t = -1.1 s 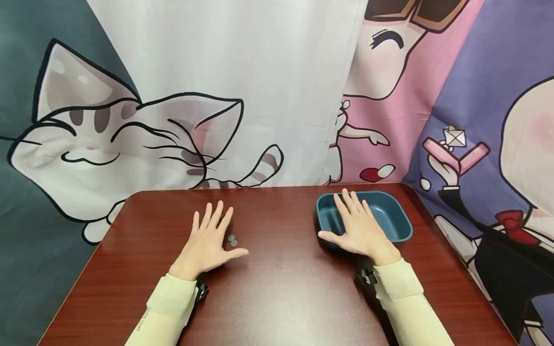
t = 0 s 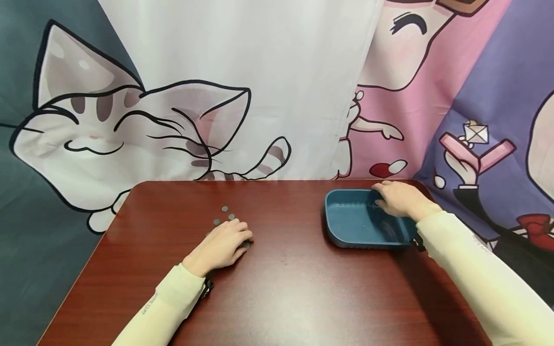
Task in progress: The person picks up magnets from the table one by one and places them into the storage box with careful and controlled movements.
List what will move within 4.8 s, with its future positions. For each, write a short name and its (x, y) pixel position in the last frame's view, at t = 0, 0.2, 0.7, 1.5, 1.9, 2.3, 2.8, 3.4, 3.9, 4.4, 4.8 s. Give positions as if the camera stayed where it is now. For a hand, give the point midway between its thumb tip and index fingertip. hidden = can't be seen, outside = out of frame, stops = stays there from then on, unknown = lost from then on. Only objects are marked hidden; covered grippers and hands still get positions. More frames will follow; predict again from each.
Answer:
teal plastic storage box: (370, 218) (372, 228) (350, 245) (290, 244) (286, 243) stops
small gray disc magnet: (246, 244) (247, 244) (249, 243) hidden hidden hidden hidden hidden hidden (293, 265) (293, 265)
left hand: (246, 246) (246, 246) (244, 245) (249, 233) (286, 250) (294, 262) (298, 262) (296, 265) (295, 268) (290, 253) (268, 236)
right hand: (375, 197) (381, 205) (371, 227) (308, 229) (303, 231) (305, 234) stops

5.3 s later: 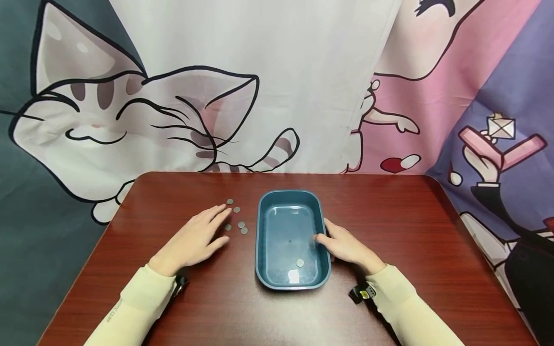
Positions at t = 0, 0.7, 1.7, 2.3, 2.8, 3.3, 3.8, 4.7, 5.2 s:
small gray disc magnet: (215, 228) (215, 228) hidden hidden hidden hidden hidden hidden (289, 263)
left hand: (228, 225) (215, 229) (228, 231) (267, 241) (286, 249) (293, 258) (293, 260) (294, 260) (299, 257)

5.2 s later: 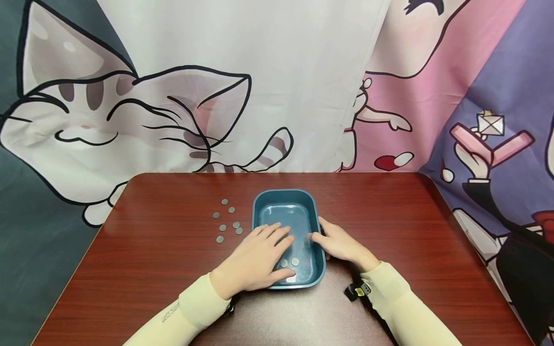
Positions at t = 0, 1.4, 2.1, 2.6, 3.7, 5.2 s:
left hand: (294, 256) (224, 243) (219, 243) (218, 240) (235, 236) (293, 246)

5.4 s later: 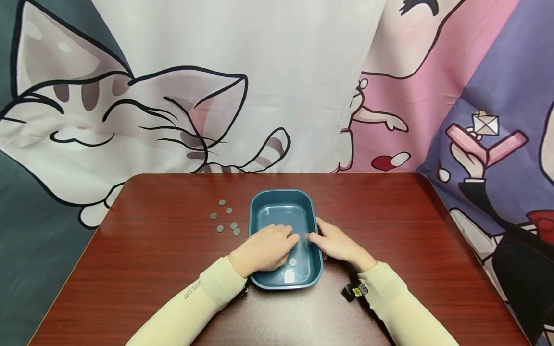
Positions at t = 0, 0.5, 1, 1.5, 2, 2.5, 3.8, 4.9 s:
left hand: (291, 248) (290, 248) (291, 248) (289, 248) (287, 243) (280, 236) (226, 227) (221, 230)

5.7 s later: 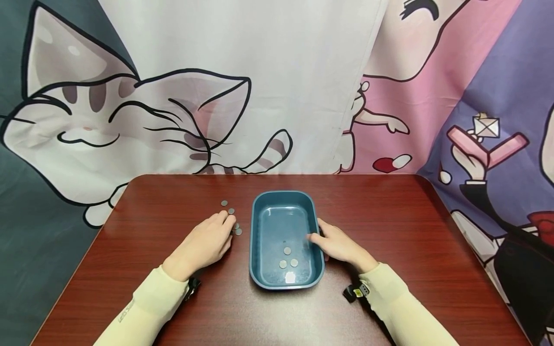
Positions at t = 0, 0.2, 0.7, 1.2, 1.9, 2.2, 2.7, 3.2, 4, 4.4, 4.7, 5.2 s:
left hand: (229, 232) (234, 232) (251, 237) (271, 243) (280, 249) (280, 252) (280, 252) (279, 252) (280, 245) (272, 234) (257, 224) (230, 215)

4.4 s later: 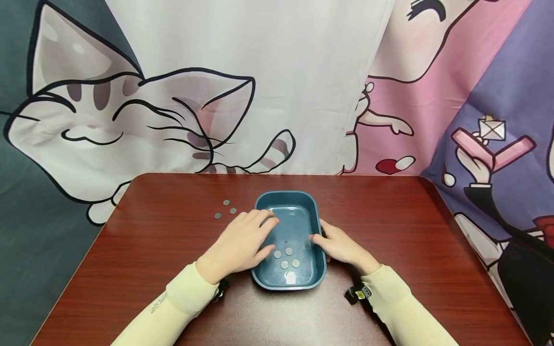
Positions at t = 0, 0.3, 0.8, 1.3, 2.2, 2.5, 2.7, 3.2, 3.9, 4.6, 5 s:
left hand: (275, 234) (260, 225) (232, 215) (221, 215) (215, 220) (218, 223) (227, 222) (263, 237) (279, 257) (280, 263) (276, 266)

